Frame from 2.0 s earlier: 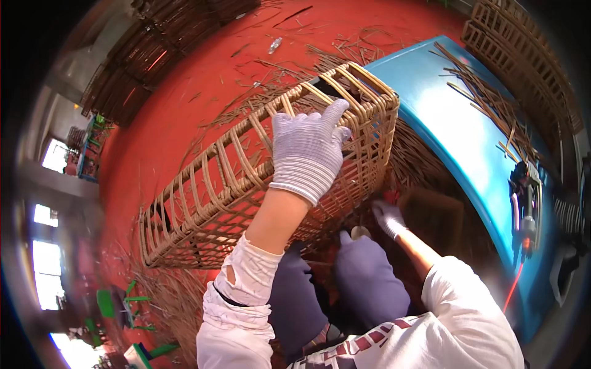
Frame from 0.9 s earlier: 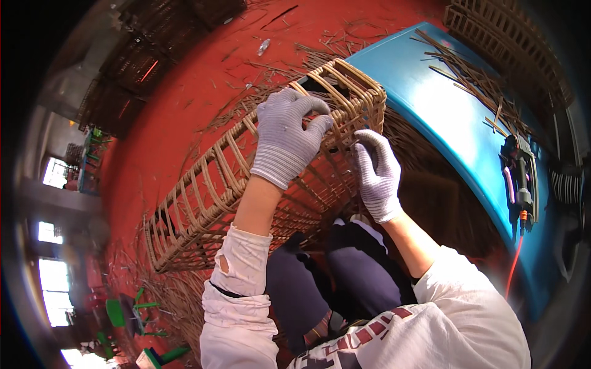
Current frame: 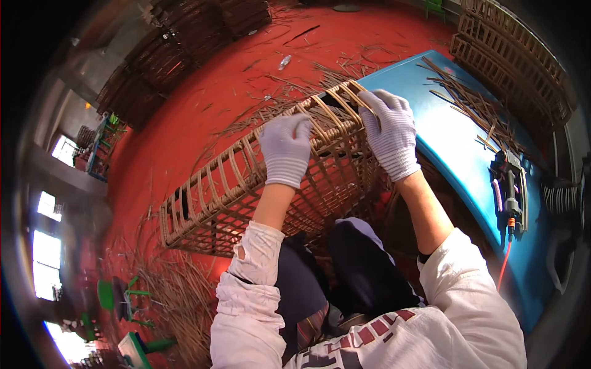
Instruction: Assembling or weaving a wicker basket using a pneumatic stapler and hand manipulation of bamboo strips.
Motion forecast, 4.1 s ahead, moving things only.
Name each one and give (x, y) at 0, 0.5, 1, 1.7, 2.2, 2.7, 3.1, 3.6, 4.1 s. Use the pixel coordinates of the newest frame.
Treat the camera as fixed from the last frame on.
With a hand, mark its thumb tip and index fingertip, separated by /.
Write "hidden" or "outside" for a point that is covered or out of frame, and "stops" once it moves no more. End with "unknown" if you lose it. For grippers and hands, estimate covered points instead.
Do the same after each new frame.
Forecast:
woven wicker basket with metal frame: (286, 180) (280, 180) (270, 189) (269, 196) (276, 189) (281, 181) (261, 194) (254, 200) (262, 200)
left hand: (307, 122)/(304, 115) (267, 161)/(264, 151) (217, 188)/(211, 180) (177, 238)/(169, 237) (196, 238)/(193, 233) (190, 245)/(186, 241) (193, 254)/(190, 250) (203, 256)/(192, 251) (210, 250)/(204, 246)
right hand: (365, 110)/(364, 97) (326, 140)/(323, 115) (288, 138)/(287, 103) (392, 106)/(393, 92) (382, 101)/(380, 93) (369, 97)/(373, 87) (357, 86)/(359, 75) (348, 68)/(349, 55) (338, 60)/(341, 48)

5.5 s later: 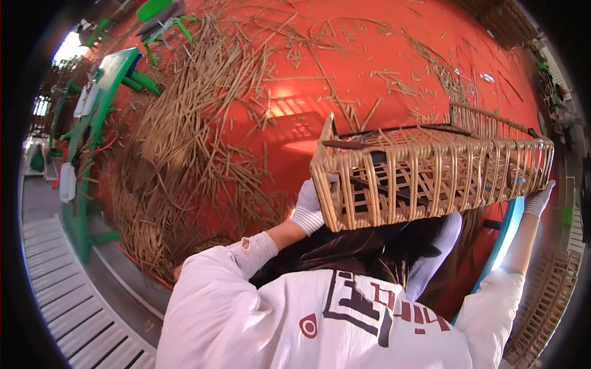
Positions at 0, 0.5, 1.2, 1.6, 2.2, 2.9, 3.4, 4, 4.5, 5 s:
woven wicker basket with metal frame: (434, 166) (436, 175) (436, 175) (423, 145) (399, 81) (299, 72) (307, 77) (472, 120) (462, 125) (460, 111)
left hand: (326, 176)/(332, 177) (344, 201)/(344, 195) (325, 185)/(341, 179) (310, 187)/(310, 177) (314, 181)/(307, 161) (107, 105)/(122, 84) (107, 150)/(117, 129) (291, 163)/(291, 167) (275, 263)/(272, 261) (260, 261)/(258, 261)
right hand: (552, 180)/(541, 169) (554, 185)/(542, 173) (555, 181)/(545, 170) (565, 147)/(558, 135) outside (482, 104)/(476, 104) (440, 57)/(420, 61) (431, 24)/(439, 38) (405, 62)/(417, 56) unknown

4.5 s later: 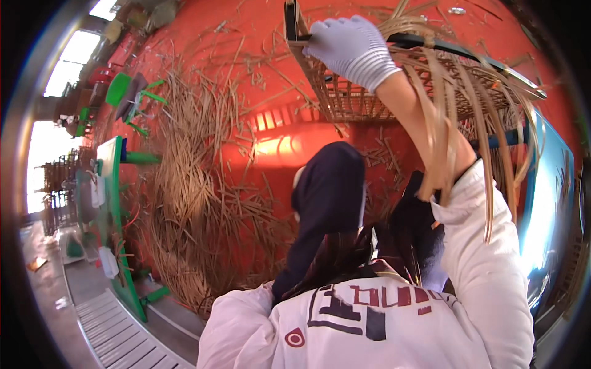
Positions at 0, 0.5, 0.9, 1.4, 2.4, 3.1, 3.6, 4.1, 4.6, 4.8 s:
woven wicker basket with metal frame: (416, 83) (402, 67) (389, 54) (358, 82) (431, 80) (444, 111) (416, 136) (422, 159) (404, 173) (411, 198)
left hand: (298, 280)/(297, 278) (280, 284)/(280, 283) (278, 280)/(278, 277) (271, 296)/(270, 292) (236, 258)/(234, 260) (227, 299)/(228, 297) (287, 260)/(276, 262) (265, 229)/(265, 222) (250, 141)/(251, 124) (272, 126)/(269, 106)

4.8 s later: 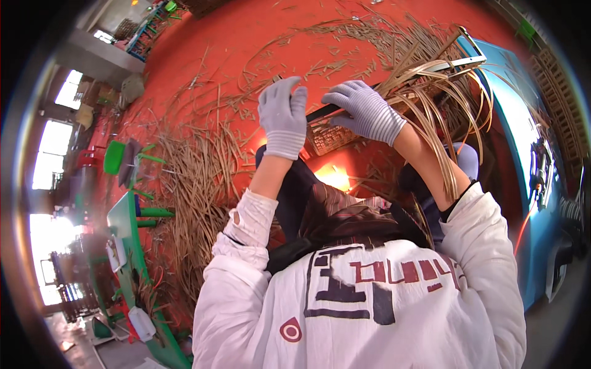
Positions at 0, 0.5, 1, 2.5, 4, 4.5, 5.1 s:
woven wicker basket with metal frame: (392, 101) (382, 101) (378, 88) (351, 75) (396, 67) (402, 69) (407, 79)
left hand: (299, 91)/(293, 82) (295, 76)/(300, 77) (272, 60)/(284, 57) (282, 62)/(285, 56) (312, 64)/(299, 73) (318, 65)/(305, 74) (308, 61)/(294, 67)
right hand: (336, 121)/(329, 101) (389, 165)/(390, 159) (351, 139)/(346, 120) (297, 116)/(291, 102) (442, 32)/(442, 33) (450, 38)/(450, 39) (490, 126)/(490, 124)

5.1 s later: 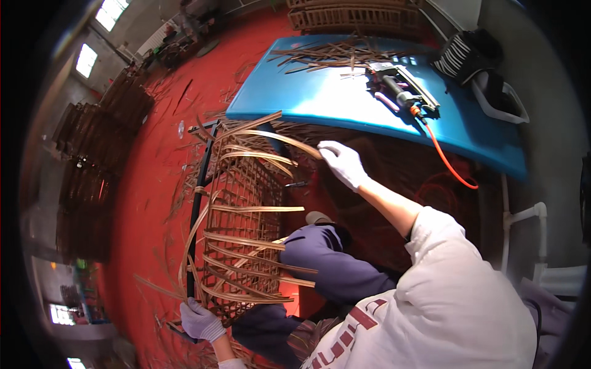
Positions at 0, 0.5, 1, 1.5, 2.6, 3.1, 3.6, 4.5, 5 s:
woven wicker basket with metal frame: (240, 221) (268, 231) (274, 232) (268, 281) (264, 328) (264, 328) (264, 328) (280, 324) (287, 261)
loose bamboo strip: hidden hidden hidden (265, 48) (286, 351) (271, 368) (279, 364) (220, 360) (241, 361)
left hand: (187, 298)/(188, 305) (200, 314)/(201, 320) (207, 330)/(203, 330) (249, 316)/(246, 324) outside (266, 368)/(252, 366) outside (247, 360)/(241, 361) (238, 366)/(233, 362)
right hand: (323, 151)/(323, 147) (352, 91)/(351, 83) (338, 75)/(336, 74) (326, 7)/outside (270, 347)/(260, 346) outside (270, 353)/(263, 348) (274, 312)/(260, 304) (399, 109)/(397, 102)

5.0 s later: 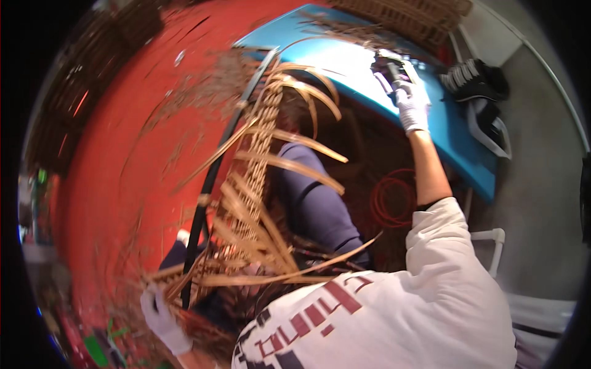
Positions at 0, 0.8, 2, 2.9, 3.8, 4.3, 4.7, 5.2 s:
woven wicker basket with metal frame: (240, 184) (219, 210) (212, 240) (223, 263) stops
grey pneumatic stapler: (395, 76) (411, 78) (224, 163) (183, 263) stops
loose bamboo strip: (162, 291) (153, 273) (146, 259) (150, 259) stops
left hand: (157, 295)/(154, 289) (164, 280)/(163, 282) (173, 271)/(167, 274) (178, 270)/(170, 276) stops
right hand: (397, 89)/(397, 84) (412, 76)/(413, 68) (282, 317)/(223, 230) (195, 329)/(204, 301) (195, 328)/(206, 301) (197, 327)/(208, 300) (197, 326)/(210, 296) (196, 326)/(205, 297)

